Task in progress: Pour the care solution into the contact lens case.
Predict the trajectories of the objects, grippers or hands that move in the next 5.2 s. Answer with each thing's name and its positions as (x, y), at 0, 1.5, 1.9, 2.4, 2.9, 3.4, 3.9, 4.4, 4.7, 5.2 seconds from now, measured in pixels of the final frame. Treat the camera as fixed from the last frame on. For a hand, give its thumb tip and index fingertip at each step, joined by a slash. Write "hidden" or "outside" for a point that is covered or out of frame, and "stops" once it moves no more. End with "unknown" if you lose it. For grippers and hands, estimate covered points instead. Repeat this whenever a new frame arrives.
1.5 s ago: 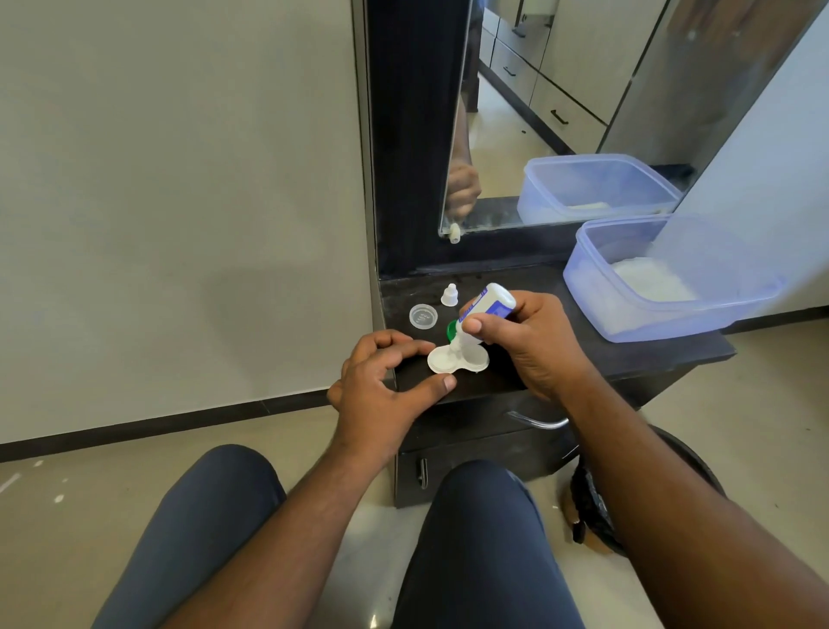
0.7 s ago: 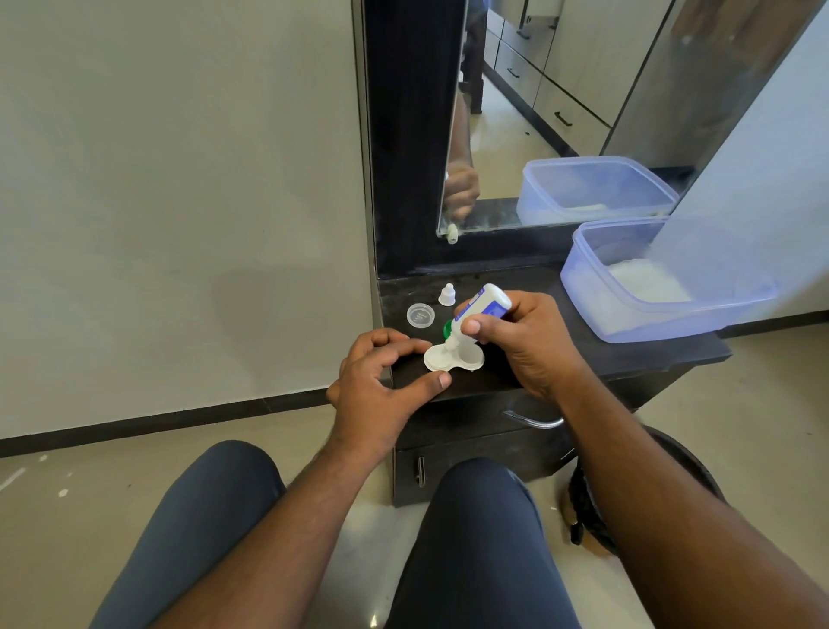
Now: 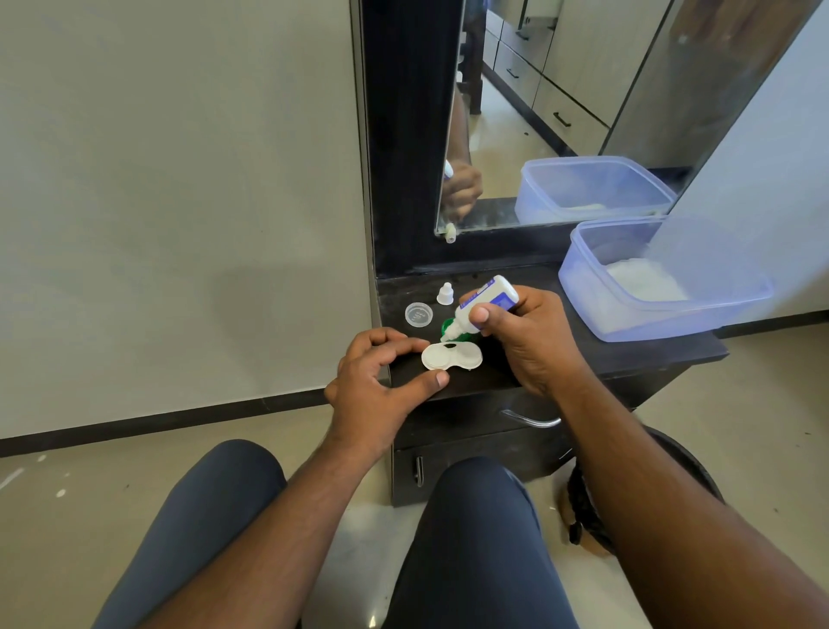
white solution bottle with blue label: (483, 305) (508, 304) (510, 305) (508, 306) (517, 300) (508, 307) (514, 303) (511, 305) (521, 290) (511, 286)
left hand: (451, 373)/(434, 340) (448, 368)/(433, 342) (454, 370)/(440, 340) (456, 374)/(438, 345) (453, 374)/(438, 342) (449, 373)/(434, 346) (451, 372)/(435, 340) (451, 374)/(436, 343) (451, 362)/(426, 333) (467, 287)/(450, 274)
right hand: (470, 310)/(464, 304) (489, 294)/(490, 304) (485, 298)/(495, 308) (484, 301)/(492, 306) (492, 294)/(496, 301) (482, 301)/(490, 310) (491, 294)/(499, 305) (487, 298)/(493, 307) (498, 291)/(505, 281) (491, 308)/(510, 272)

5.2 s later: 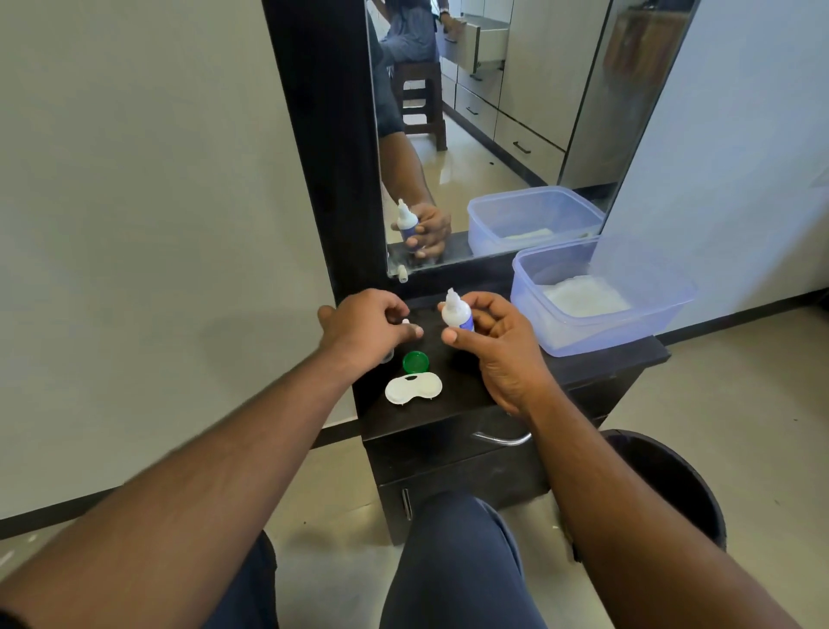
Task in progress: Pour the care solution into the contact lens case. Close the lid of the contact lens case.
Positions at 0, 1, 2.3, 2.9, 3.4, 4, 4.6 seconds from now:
white solution bottle with blue label: (459, 316) (446, 328) (450, 327) (451, 329) (453, 326) (449, 329) (456, 321)
small white bottle cap: (405, 326) (431, 292) (439, 292) (439, 295) (442, 292) (443, 285) (457, 281)
left hand: (423, 320)/(408, 309) (427, 291)/(439, 271) (454, 298)/(436, 258) (452, 301)/(440, 287) (445, 286)/(428, 253) (447, 286)/(447, 274) (463, 281)/(461, 250)
right hand: (442, 338)/(456, 304) (434, 339)/(441, 315) (438, 339)/(443, 314) (437, 338)/(444, 314) (438, 335)/(446, 310) (450, 322)/(439, 307) (439, 335)/(447, 307)

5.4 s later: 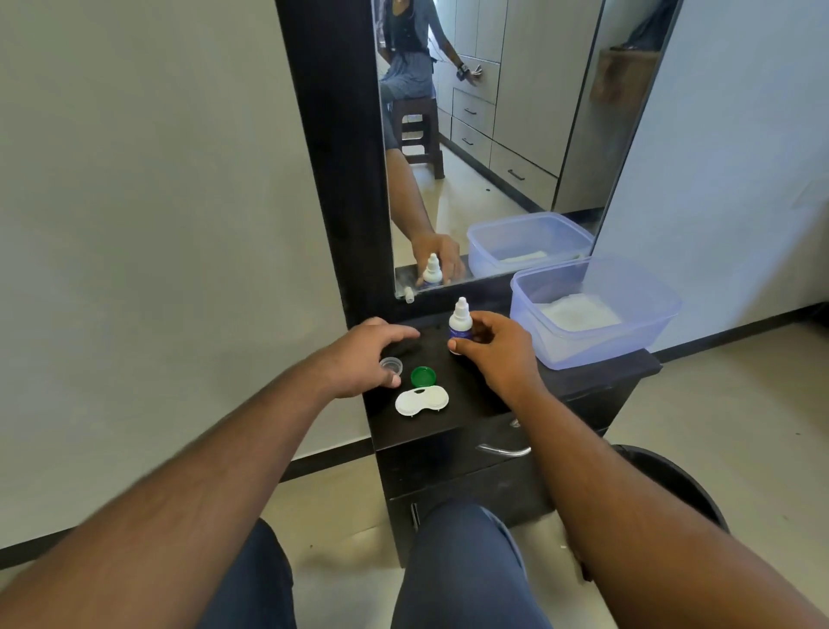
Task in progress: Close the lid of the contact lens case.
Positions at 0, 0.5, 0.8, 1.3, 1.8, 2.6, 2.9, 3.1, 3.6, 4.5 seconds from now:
translucent white lens case lid: (391, 367) (388, 362) (388, 370) (402, 395) (408, 401) stops
left hand: (399, 380)/(419, 329) (399, 375)/(404, 347) (402, 380)/(386, 364) (417, 409)/(400, 375) (422, 415)/(411, 388) (423, 418)/(410, 387) (403, 416)/(402, 388) (407, 417)/(404, 395) (400, 415)/(395, 374) (421, 416)/(415, 393)
right hand: (453, 341)/(467, 313) (447, 402)/(448, 372) (441, 413)/(436, 372) (432, 415)/(428, 384) stops

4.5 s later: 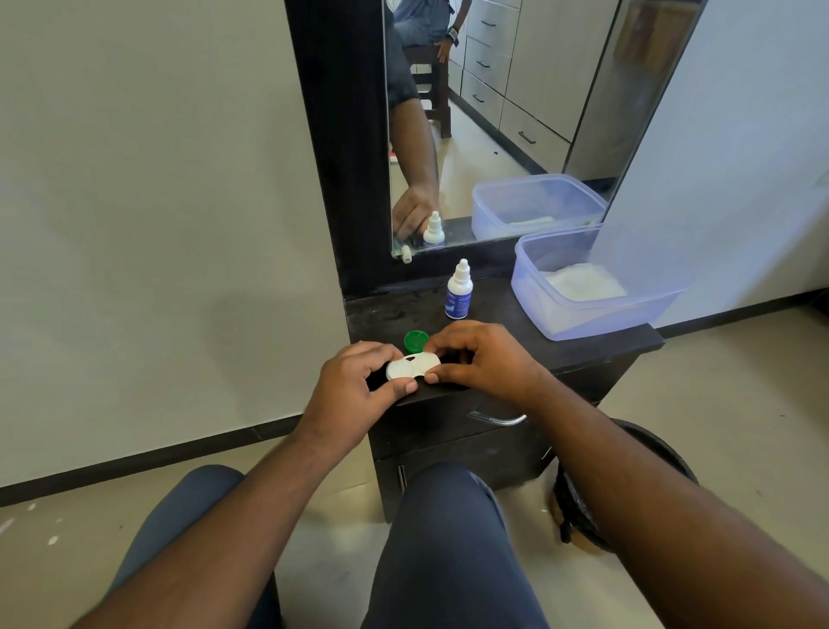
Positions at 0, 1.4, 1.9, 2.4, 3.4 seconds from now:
green lens case lid: (416, 341) (428, 358) stops
right hand: (427, 378)/(420, 353) (432, 375)/(424, 341) (424, 380)/(428, 353) (421, 382)/(414, 335) (429, 379)/(419, 348)

